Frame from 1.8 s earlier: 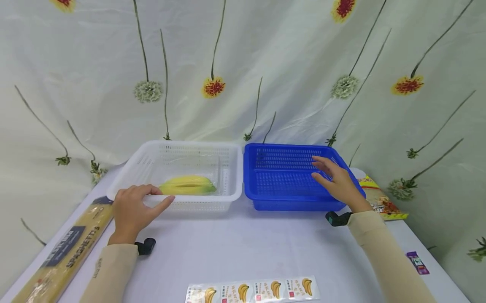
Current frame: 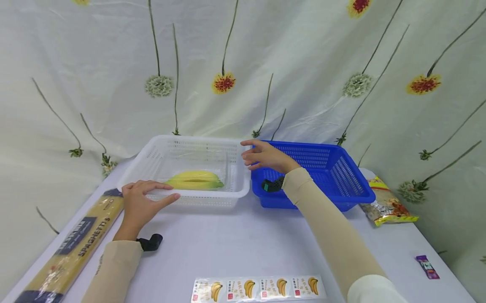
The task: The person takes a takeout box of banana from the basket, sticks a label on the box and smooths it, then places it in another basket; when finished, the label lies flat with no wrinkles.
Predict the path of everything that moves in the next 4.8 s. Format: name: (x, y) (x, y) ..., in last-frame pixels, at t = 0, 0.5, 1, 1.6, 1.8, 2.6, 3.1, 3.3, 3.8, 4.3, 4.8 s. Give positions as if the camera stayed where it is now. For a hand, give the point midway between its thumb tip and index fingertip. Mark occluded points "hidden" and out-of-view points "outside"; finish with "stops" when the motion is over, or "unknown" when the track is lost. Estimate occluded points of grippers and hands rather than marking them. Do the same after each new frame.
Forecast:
clear plastic box of bananas: (194, 170) (194, 170) (194, 170) (194, 171) (194, 169) (193, 161) (197, 153) (200, 148) (210, 144) (218, 150) (231, 162)
right hand: (233, 150) (218, 153) (212, 157) (208, 163) (209, 163) (210, 153) (216, 142) (219, 139) (231, 134) (243, 140) (257, 151)

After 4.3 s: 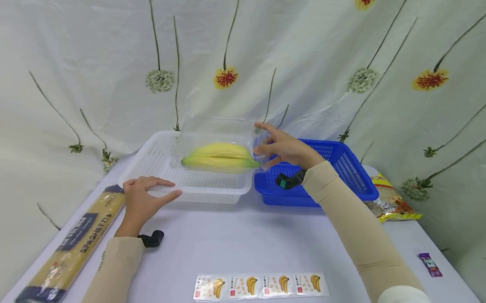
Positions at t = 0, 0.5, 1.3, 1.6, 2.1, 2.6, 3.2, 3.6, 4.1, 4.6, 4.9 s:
clear plastic box of bananas: (220, 147) (233, 159) (251, 184) (257, 200) (266, 225) (268, 239) (265, 232) stops
left hand: (167, 189) (167, 190) (167, 189) (167, 189) (167, 188) (167, 188) (167, 188) (167, 189) (175, 199) (195, 244) (187, 277)
right hand: (245, 137) (259, 148) (282, 174) (288, 186) (298, 205) (297, 221) (291, 218) (290, 218) (286, 218) (257, 255) (241, 290)

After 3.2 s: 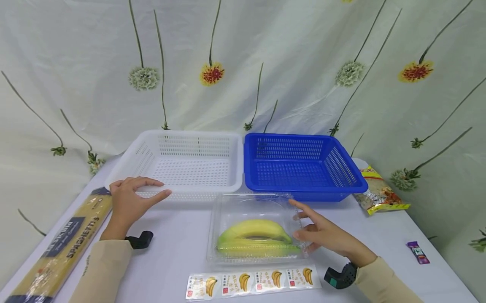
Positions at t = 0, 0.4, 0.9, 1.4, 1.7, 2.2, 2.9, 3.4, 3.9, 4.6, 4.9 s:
banana label sticker: (204, 285) (204, 285) (204, 285) (204, 285) (204, 285) (204, 285) (204, 285) (208, 289) (210, 291) (223, 289) (233, 288)
left hand: (156, 189) (156, 189) (163, 199) (186, 244) (178, 278) (179, 287) (180, 292) (182, 291) (185, 294) (180, 295) (178, 294)
right hand: (282, 214) (281, 214) (276, 214) (247, 253) (232, 288) (215, 298) (199, 295) (199, 295) (201, 294) (209, 294) (222, 288)

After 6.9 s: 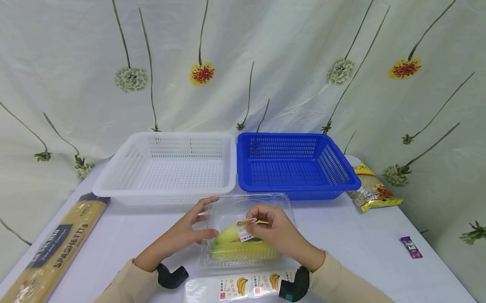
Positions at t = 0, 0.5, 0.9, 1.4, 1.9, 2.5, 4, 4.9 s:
banana label sticker: (245, 230) (252, 217) (252, 214) (252, 216) stops
right hand: (236, 225) (247, 216) (247, 214) (246, 214) (246, 214) (246, 215) (250, 208) (331, 162)

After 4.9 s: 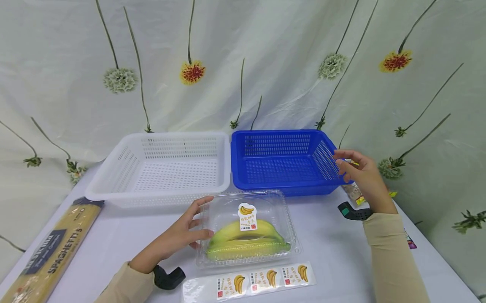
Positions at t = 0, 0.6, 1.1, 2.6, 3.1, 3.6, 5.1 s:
clear plastic box of bananas: (247, 228) (247, 228) (246, 228) (250, 199) (263, 166) (275, 150) (282, 161)
banana label sticker: (248, 216) (248, 216) (248, 216) (250, 185) (260, 152) (273, 137) (283, 153)
left hand: (204, 214) (204, 214) (204, 215) (198, 181) (209, 150) (227, 137) (248, 145)
right hand: (324, 157) (333, 167) (328, 172) stops

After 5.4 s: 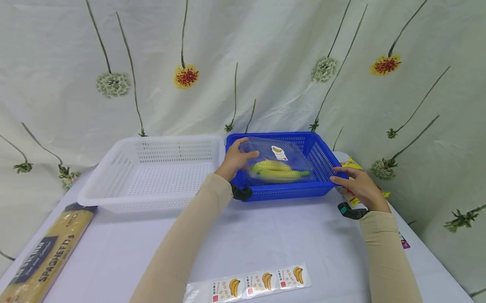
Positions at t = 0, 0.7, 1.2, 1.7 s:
left hand: (244, 145) (246, 152) stops

